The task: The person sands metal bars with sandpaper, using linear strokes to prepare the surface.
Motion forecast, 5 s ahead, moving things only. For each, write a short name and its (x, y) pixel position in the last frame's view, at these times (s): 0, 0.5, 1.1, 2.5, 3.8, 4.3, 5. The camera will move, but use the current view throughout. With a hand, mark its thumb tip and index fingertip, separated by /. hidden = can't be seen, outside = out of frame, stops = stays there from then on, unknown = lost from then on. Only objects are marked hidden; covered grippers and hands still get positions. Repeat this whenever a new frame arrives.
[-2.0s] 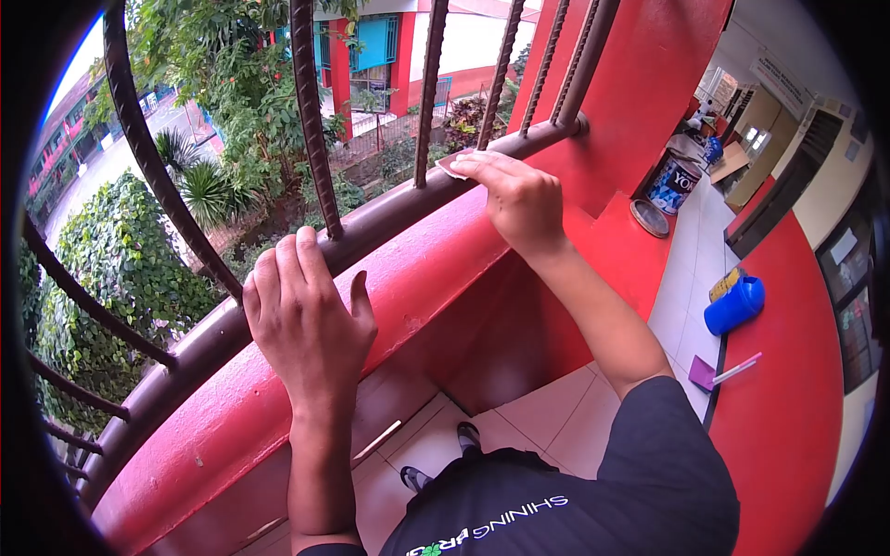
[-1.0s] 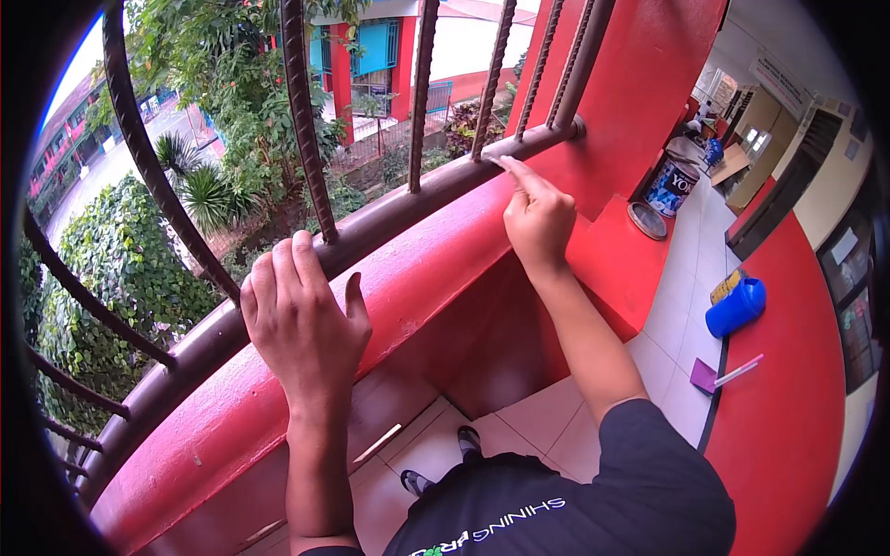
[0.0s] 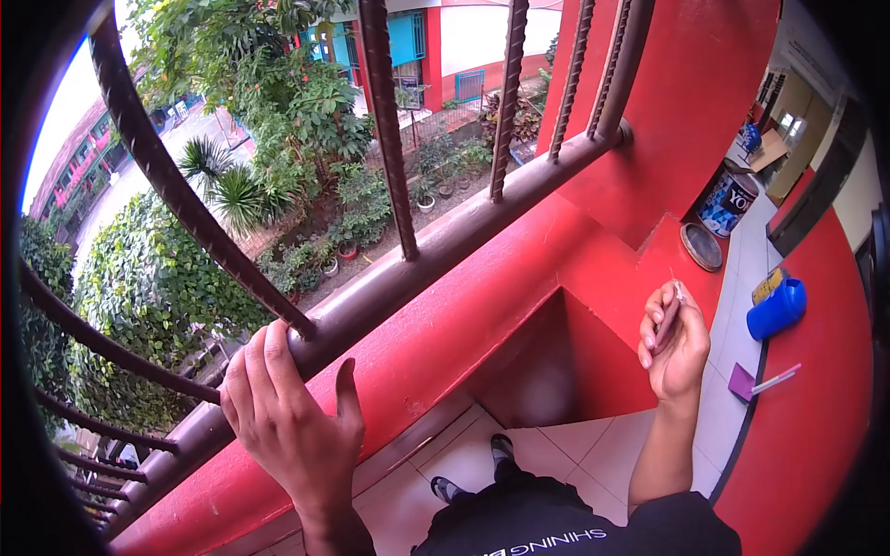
folded piece of sandpaper: (667, 322) (522, 185) (509, 195) (526, 175) (517, 180) (567, 168) (538, 189)
left hand: (334, 367)/(278, 324) (334, 372)/(274, 333) (332, 366)/(276, 336) (410, 273)/(383, 278) (409, 268)/(386, 274) (409, 273)/(383, 279) (402, 267)/(383, 273)
right hand: (681, 293)/(670, 295) (543, 197)/(523, 176) (539, 209)/(513, 173) (555, 188)/(521, 165) (548, 194)/(516, 170) (590, 174)/(570, 152) (563, 204)/(536, 175)

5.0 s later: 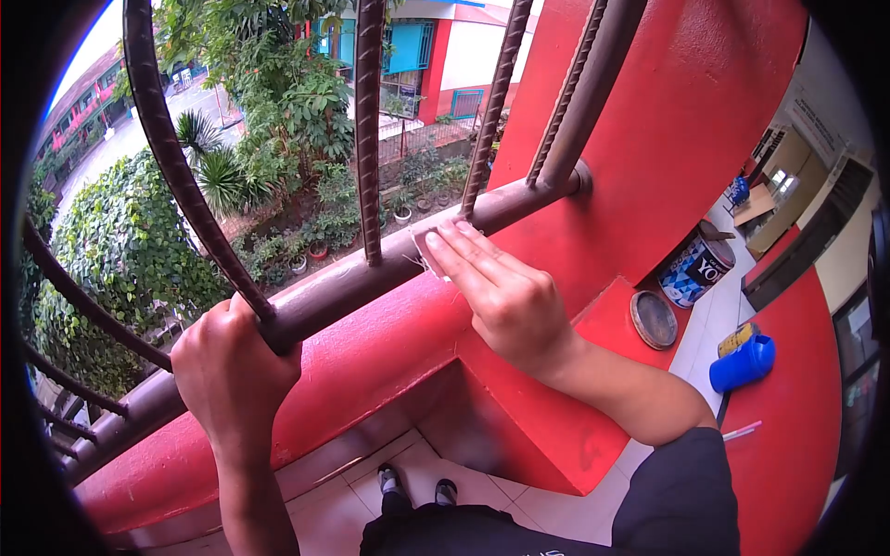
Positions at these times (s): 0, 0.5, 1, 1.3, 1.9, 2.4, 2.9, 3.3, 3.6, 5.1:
folded piece of sandpaper: (434, 250) (432, 243) (426, 239) (503, 220) (508, 228) (464, 219) (452, 222) (435, 218) (442, 227) (425, 228)
right hand: (463, 271)/(432, 233) (476, 260)/(427, 223) (481, 254)/(433, 223) (517, 211)/(501, 203) (506, 220)/(528, 222) (458, 210)/(475, 185) (437, 256)/(455, 206) (449, 265)/(434, 218) (433, 269)/(429, 217) (424, 256)/(425, 222)

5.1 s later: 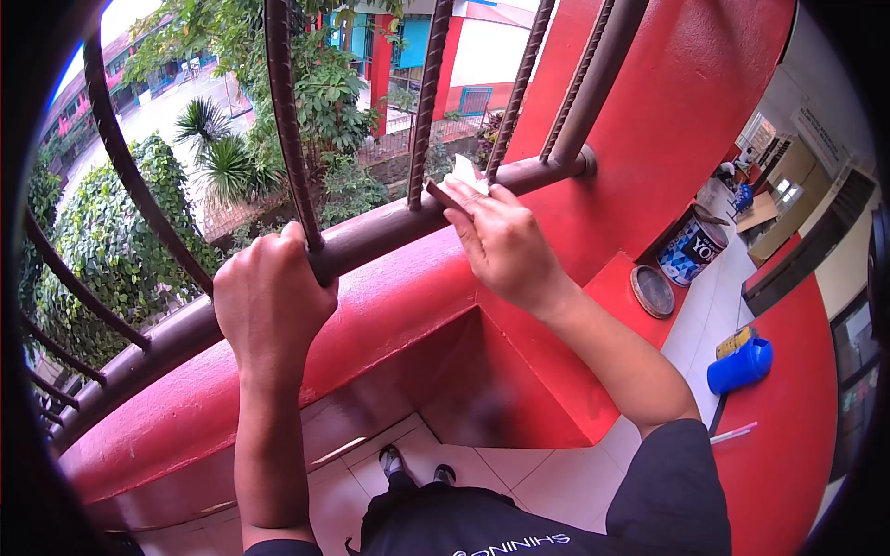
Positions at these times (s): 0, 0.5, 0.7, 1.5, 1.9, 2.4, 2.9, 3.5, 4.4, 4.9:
folded piece of sandpaper: (458, 183) (478, 172) (474, 172) (474, 168) (472, 169) (476, 167) (475, 167) (448, 203) (481, 172) (470, 177)
left hand: (315, 263)/(293, 260) (314, 264)/(294, 260) (315, 264)/(293, 261) (313, 260)/(293, 260) (312, 262)/(292, 259) (314, 261)/(292, 259) (312, 255)/(295, 259) (310, 258)/(294, 258) (319, 278)/(292, 234) (166, 347)/(115, 337)
right hand: (457, 205)/(457, 179) (460, 203)/(457, 180) (459, 205)/(454, 179) (450, 209)/(451, 184) (464, 202)/(466, 181) (460, 201)/(464, 184) (459, 206)/(459, 180) (449, 240)/(445, 196) (467, 207)/(463, 174) (463, 201)/(461, 187)

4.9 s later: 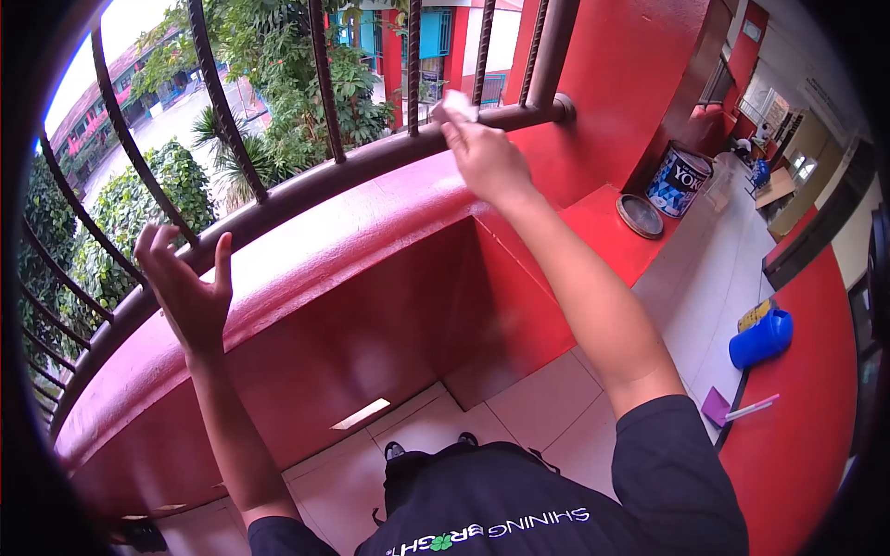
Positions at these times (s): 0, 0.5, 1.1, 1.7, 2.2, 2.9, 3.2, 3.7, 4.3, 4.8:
folded piece of sandpaper: (455, 111) (418, 148) (385, 127) (373, 141) (375, 124) (374, 143) (387, 140) (377, 165) (385, 148) (340, 183)
left hand: (214, 235)/(173, 221) (139, 321)/(111, 299) (141, 314)/(119, 298) (140, 311)/(120, 297) (140, 312)/(120, 299) (140, 311)/(119, 297) (140, 311)/(119, 296) (140, 309)/(120, 294) (142, 310)/(119, 297) (141, 316)/(116, 301)
right hand: (449, 126)/(450, 122) (409, 160)/(420, 156) (367, 151)/(382, 134) (375, 146)/(389, 144) (366, 132)/(377, 140) (370, 153)/(389, 150) (366, 179)/(381, 145) (371, 198)/(382, 156) (374, 184)/(388, 150) (358, 204)/(354, 169)

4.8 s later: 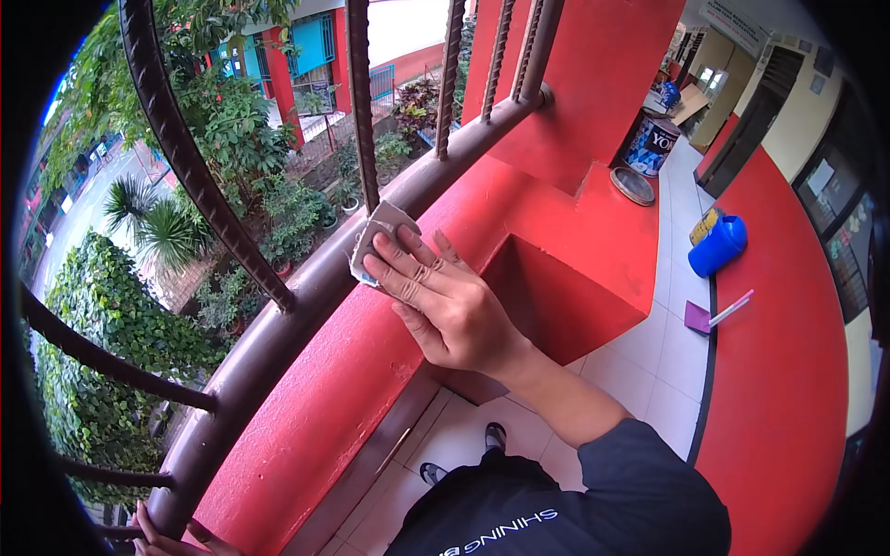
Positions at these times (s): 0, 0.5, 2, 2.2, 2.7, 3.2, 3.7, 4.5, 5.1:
folded piece of sandpaper: (382, 243) (495, 153) (490, 125) (470, 140) (473, 139) (473, 138) (470, 143) (472, 140) (518, 137)
left hand: (179, 510)/(137, 503) (190, 516)/(144, 507) (186, 511)/(143, 504) (197, 518)/(142, 523) (347, 286)/(319, 217) (342, 287)/(310, 238) stops
right hand: (419, 265)/(399, 221) (472, 180)/(469, 199) (482, 154)/(483, 138) (474, 158)/(471, 141) (471, 168)/(466, 144) (474, 170)/(465, 142) (472, 174)/(463, 143) (476, 170)/(466, 146) (495, 163)/(493, 146)

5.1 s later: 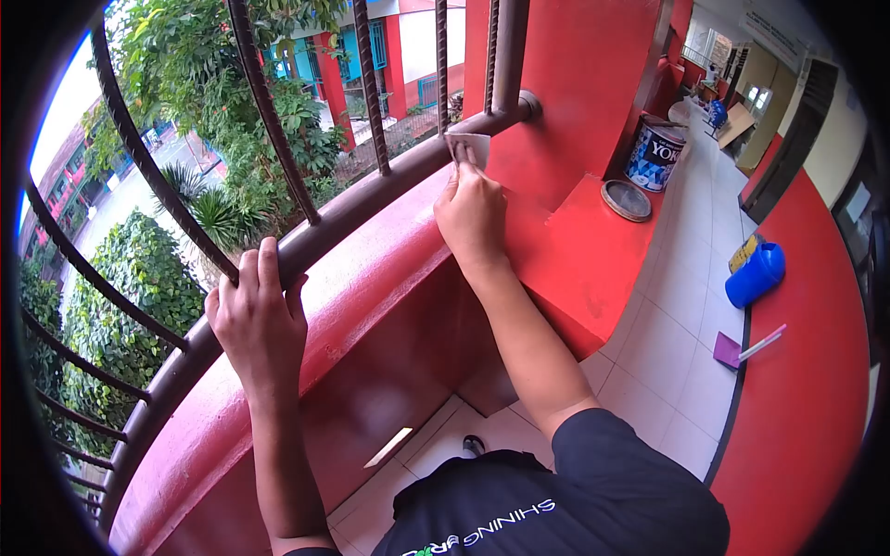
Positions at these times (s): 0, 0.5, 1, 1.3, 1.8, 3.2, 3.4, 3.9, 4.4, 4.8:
folded piece of sandpaper: (469, 150) (515, 118) (527, 116) hidden hidden (474, 157) (468, 161) (469, 127) (551, 128) (551, 126)
right hand: (442, 176)/(446, 160) (496, 119)/(485, 129) (516, 118)/(501, 124) (511, 126)/(501, 129) (509, 128)/(503, 126) (491, 124)/(473, 123) (483, 136)/(462, 135) (448, 139)/(448, 155) (559, 116)/(547, 121) (557, 103)/(539, 109)

